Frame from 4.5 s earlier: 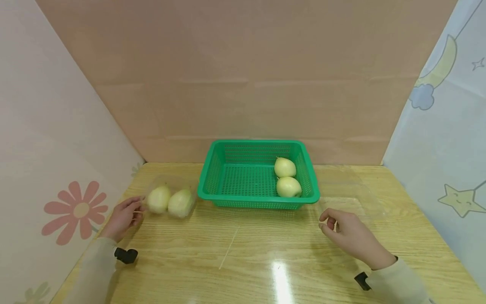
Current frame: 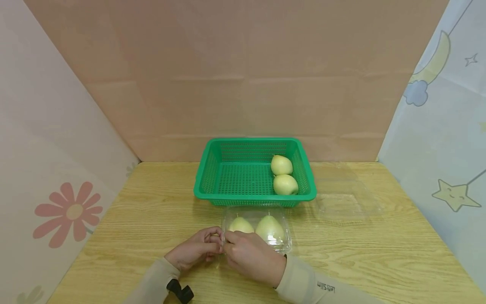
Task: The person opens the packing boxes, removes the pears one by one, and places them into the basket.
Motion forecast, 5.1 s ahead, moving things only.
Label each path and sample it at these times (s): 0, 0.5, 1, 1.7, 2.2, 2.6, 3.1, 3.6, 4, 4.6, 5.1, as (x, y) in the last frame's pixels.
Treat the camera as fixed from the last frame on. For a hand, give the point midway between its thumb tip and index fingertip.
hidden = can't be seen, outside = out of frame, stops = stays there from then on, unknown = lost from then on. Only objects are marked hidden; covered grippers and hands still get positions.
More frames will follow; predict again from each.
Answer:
left hand: (224, 250) (225, 249) (227, 245) (227, 245) (227, 245) (228, 245) (226, 241) (226, 236) stops
right hand: (231, 257) (231, 254) (240, 251) (279, 238) (284, 240) (284, 239) (282, 235) (283, 230) (275, 240) (268, 238) (268, 238)

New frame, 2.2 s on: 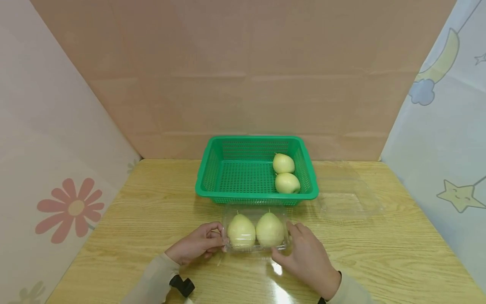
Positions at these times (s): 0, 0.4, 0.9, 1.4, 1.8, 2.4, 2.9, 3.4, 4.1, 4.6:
yellow pear: (270, 230) (269, 229) (269, 230) (269, 233) (269, 233) (267, 232) (268, 232) (268, 230) (283, 237) (307, 231)
right hand: (285, 239) (285, 238) (283, 234) (284, 229) (276, 239) (269, 237) (269, 237) (268, 234) (283, 234) (307, 229)

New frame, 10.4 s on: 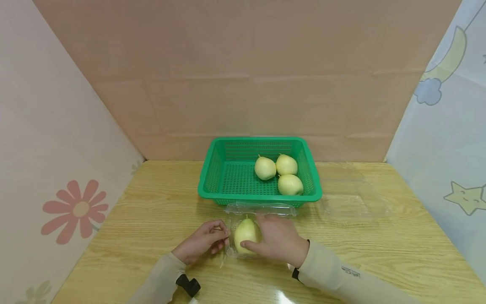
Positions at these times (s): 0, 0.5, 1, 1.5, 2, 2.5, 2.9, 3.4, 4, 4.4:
clear plastic clamshell box: (260, 226) (259, 226) (259, 227) (260, 227) (251, 232) (254, 233) stops
yellow pear: (248, 236) (246, 234) (244, 234) (250, 234) (263, 236) (279, 237) (290, 239) (308, 224) (294, 180) (273, 173)
right hand: (251, 234) (247, 237) (246, 236) (250, 233) (262, 235) (278, 235) (290, 238) (306, 223) (295, 177) (273, 170)

